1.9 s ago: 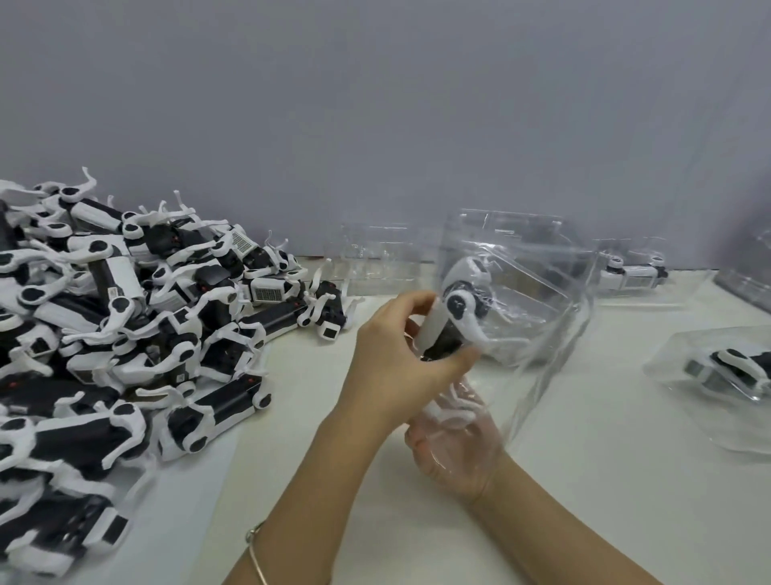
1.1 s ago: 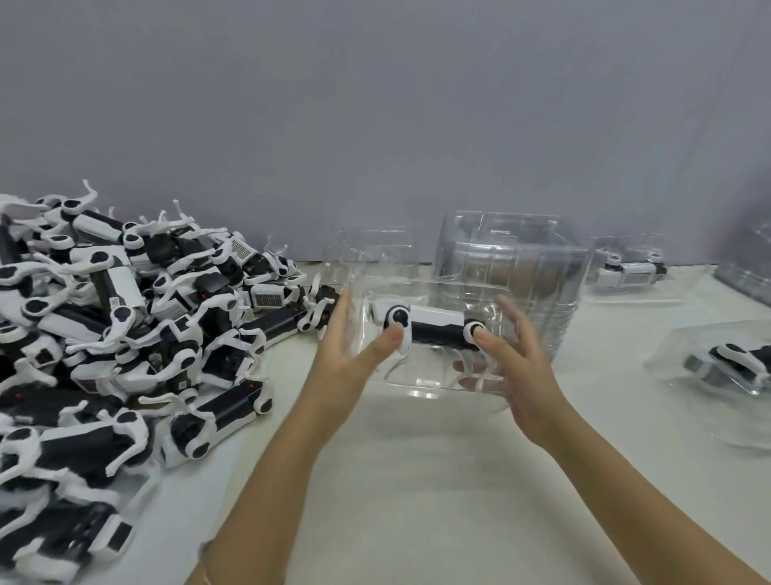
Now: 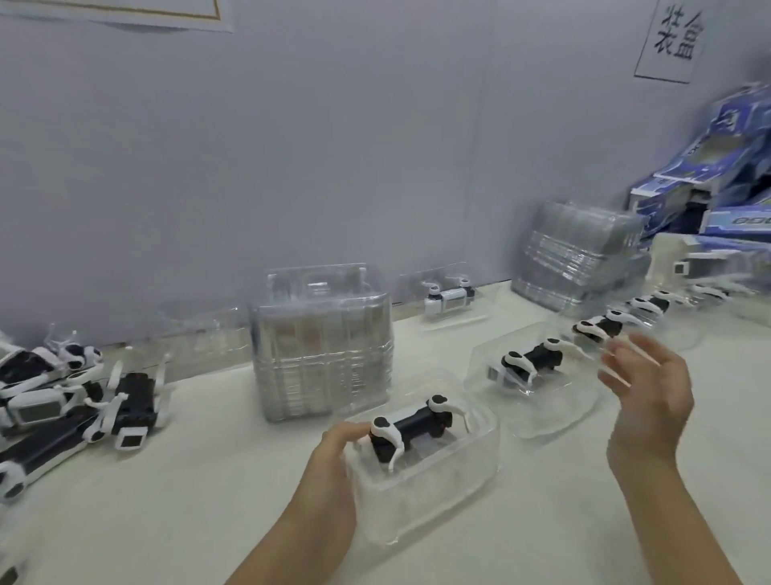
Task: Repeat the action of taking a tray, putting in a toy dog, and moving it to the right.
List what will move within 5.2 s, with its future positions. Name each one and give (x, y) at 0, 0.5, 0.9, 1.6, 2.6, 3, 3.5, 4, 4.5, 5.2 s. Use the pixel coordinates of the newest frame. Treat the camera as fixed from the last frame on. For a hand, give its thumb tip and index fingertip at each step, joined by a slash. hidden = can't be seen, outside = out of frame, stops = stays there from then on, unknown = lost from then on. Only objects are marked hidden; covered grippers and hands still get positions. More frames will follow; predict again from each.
black and white toy dog: (411, 428) (491, 378) (502, 364) (483, 368) stops
clear plastic tray: (422, 464) (503, 404) (515, 390) (447, 402) stops
black and white toy dog: (135, 406) (135, 406) (135, 406) (135, 406) (135, 406) (135, 406) (146, 418) (191, 336) (296, 347) (261, 379)
clear plastic tray: hidden hidden hidden hidden (287, 291) (190, 293) (187, 517) (163, 558) (176, 565) (140, 552)
stack of clear plastic trays: (323, 345) (323, 345) (323, 345) (323, 345) (298, 345) (225, 369) stops
left hand: (383, 447)/(404, 448) (488, 362)/(447, 382) (493, 339)/(460, 358) (290, 353)/(233, 314) (311, 358)/(248, 333) (199, 402)/(181, 368) (129, 393)/(127, 391) (84, 315)/(86, 345) (148, 584)/(151, 538) (156, 574)/(164, 543)
right hand: (618, 351)/(635, 335) (613, 379)/(621, 358) (623, 375)/(629, 359) (425, 326)/(429, 303) (277, 291)/(311, 272) (201, 370)/(261, 329) (153, 568)/(200, 511) (126, 428)/(192, 316) (279, 361)/(292, 322) (241, 403)/(244, 348)

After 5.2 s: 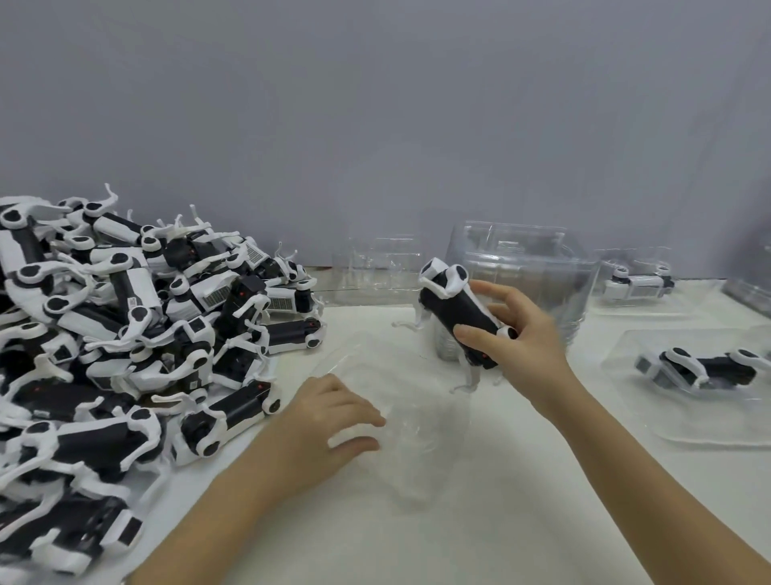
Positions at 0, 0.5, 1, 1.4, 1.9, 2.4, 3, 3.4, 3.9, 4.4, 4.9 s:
black and white toy dog: (463, 316) (419, 333) (397, 369) (394, 380) (392, 385) (391, 394) (398, 354) (405, 350) (450, 333) (441, 336) (431, 338)
clear plastic tray: (395, 416) (396, 406) (404, 413) (399, 415) (396, 412) (395, 417) (394, 359) (402, 358) (487, 338) (479, 347) (430, 345)
left hand: (384, 439)/(384, 420) (375, 419)/(325, 329) (373, 416)/(339, 341) (370, 420)/(338, 341) (371, 417)/(336, 344) (369, 421)/(334, 353) (378, 345)/(332, 305) (382, 344)/(336, 299) (423, 359)/(413, 303) (454, 358)/(444, 322) (409, 346)/(364, 277)
right hand: (457, 330)/(470, 283) (421, 349)/(404, 305) (405, 374)/(374, 349) (394, 385)/(367, 358) (385, 370)/(396, 347) (393, 370)/(400, 367) (425, 355)/(447, 306) (433, 352)/(453, 307) (454, 354)/(405, 367) (439, 351)/(399, 372) (474, 340)/(492, 302)

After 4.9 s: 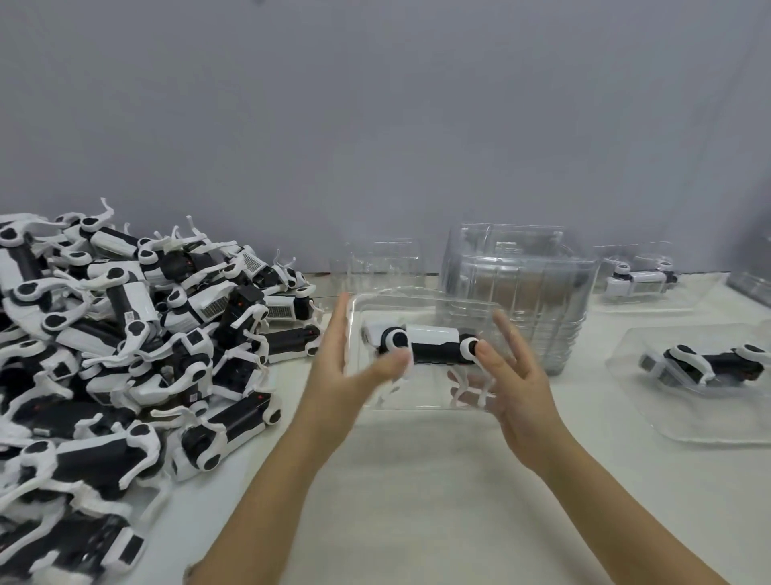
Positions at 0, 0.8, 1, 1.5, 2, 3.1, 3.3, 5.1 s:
black and white toy dog: (429, 345) (573, 395) (674, 375) (732, 314) outside outside outside hidden
clear plastic tray: (426, 353) (588, 426) (708, 399) (750, 342) outside outside outside hidden
clear plastic tray: hidden hidden hidden hidden hidden hidden (508, 258) (412, 408)
left hand: (406, 354)/(360, 285) (559, 436)/(493, 344) (643, 367)/(617, 372) (720, 352)/(661, 270) outside/(691, 309) (496, 311)/(423, 266) (507, 320)/(449, 277) (271, 300)/(263, 287)
right hand: (473, 345)/(491, 305) (612, 393)/(631, 358) (712, 430)/(708, 363) outside outside (549, 267)/(556, 237) (475, 279)/(497, 259) (423, 385)/(418, 354)

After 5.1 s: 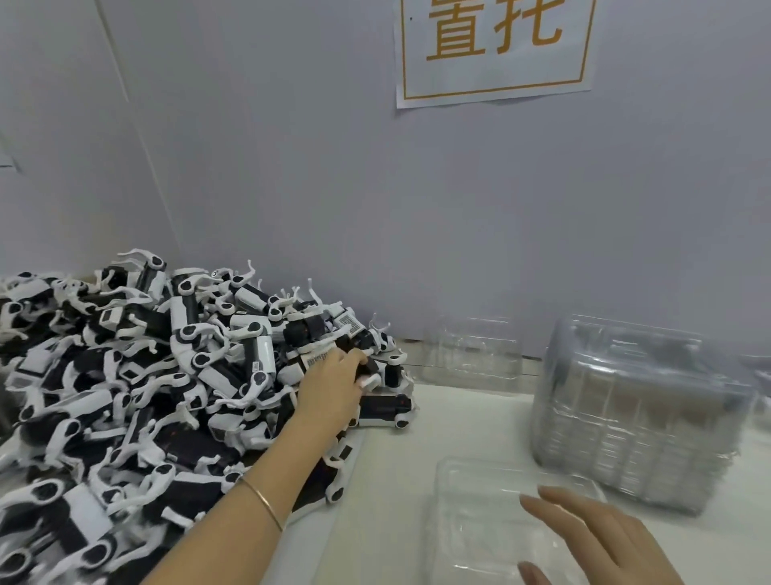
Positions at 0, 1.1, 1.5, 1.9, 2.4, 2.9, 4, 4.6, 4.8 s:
black and white toy dog: (349, 359) (694, 517) (663, 510) (576, 455) (501, 508) (518, 527) (526, 443) (562, 450) (556, 447)
clear plastic tray: (512, 521) (539, 575) (479, 549) (499, 548) (521, 565) (516, 561) (526, 457) (616, 489) (605, 480)
left hand: (371, 367)/(364, 353) outside/(464, 493) outside/(480, 544) (477, 579)/(471, 539) (477, 552)/(455, 450) (444, 480)/(430, 438) (499, 410)/(478, 345) (579, 485)/(566, 425) (572, 483)/(553, 417)
right hand: (539, 506)/(529, 463) (693, 500)/(667, 475) (652, 488)/(650, 471) (558, 457)/(578, 401) (493, 517)/(478, 475) (549, 487)/(535, 442) (567, 459)/(534, 444) (524, 482)/(492, 511) (531, 480)/(499, 499)

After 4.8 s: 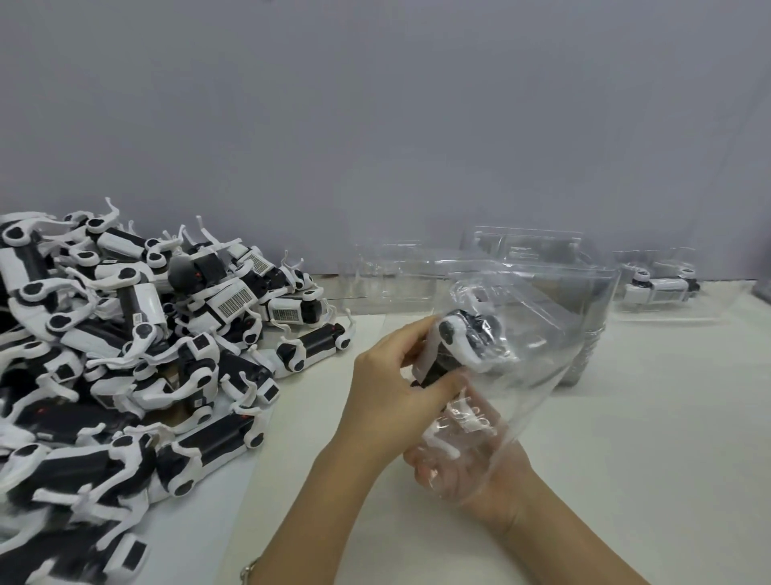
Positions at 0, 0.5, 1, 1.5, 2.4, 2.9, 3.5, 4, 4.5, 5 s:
black and white toy dog: (455, 347) (452, 336) (515, 377) (669, 440) outside outside stops
clear plastic tray: (496, 368) (449, 353) (512, 388) (682, 460) outside outside stops
stack of clear plastic trays: (537, 304) (537, 304) (537, 304) (537, 304) (537, 304) (537, 304) (533, 316) (508, 326) (516, 325) (500, 313)
left hand: (470, 377)/(453, 321) (427, 337)/(375, 274) (486, 360)/(412, 320) (633, 413)/(591, 414) (762, 368)/(703, 354) (506, 310)/(475, 290) (472, 298)/(472, 315) (543, 330)/(420, 296) (553, 336)/(434, 297) (517, 319)/(402, 304)
right hand: (438, 382)/(409, 404) (501, 348)/(522, 296) (553, 358)/(574, 316) outside outside outside (569, 313)/(599, 292) (567, 346)/(570, 363) (565, 308)/(579, 287) (555, 263)/(568, 261)

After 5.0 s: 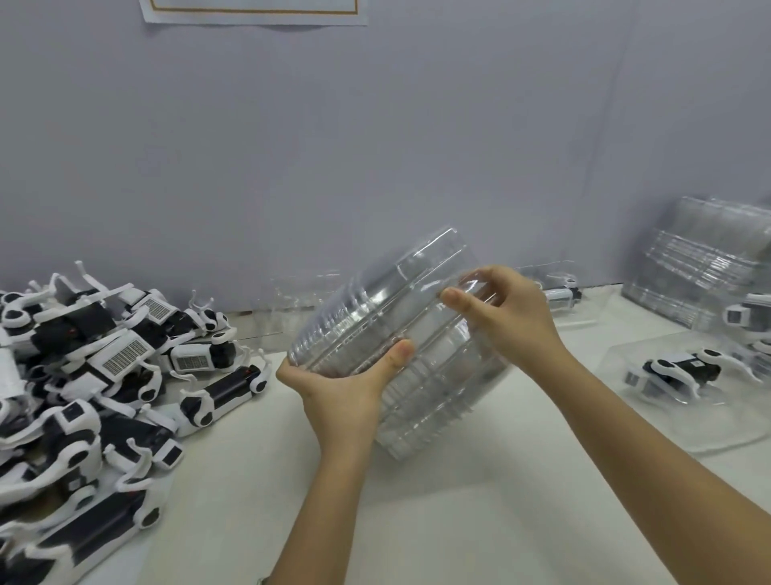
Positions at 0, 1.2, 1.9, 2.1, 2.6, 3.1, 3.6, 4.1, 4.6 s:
black and white toy dog: (222, 393) (222, 393) (213, 331) (334, 403) (425, 397) (434, 408) (353, 403) (351, 460) (358, 460)
clear plastic tray: hidden (406, 456) (309, 507) (309, 507) (326, 518) (256, 523) (323, 522) (367, 506) (360, 498)
left hand: (414, 347)/(308, 341) (281, 378)/(285, 358) (244, 334)/(225, 322) (311, 381)/(326, 364) (222, 551)/(257, 513) outside/(194, 524) (282, 532)/(250, 465) (308, 465)/(300, 412) (307, 446)/(285, 400)
right hand: (442, 290)/(457, 286) (405, 481)/(412, 493) (348, 416)/(346, 387) (365, 356)/(320, 395) (429, 421)/(401, 393) (434, 430)/(420, 368) (358, 413)/(338, 368) (353, 468)/(317, 439) (404, 391)/(401, 372)

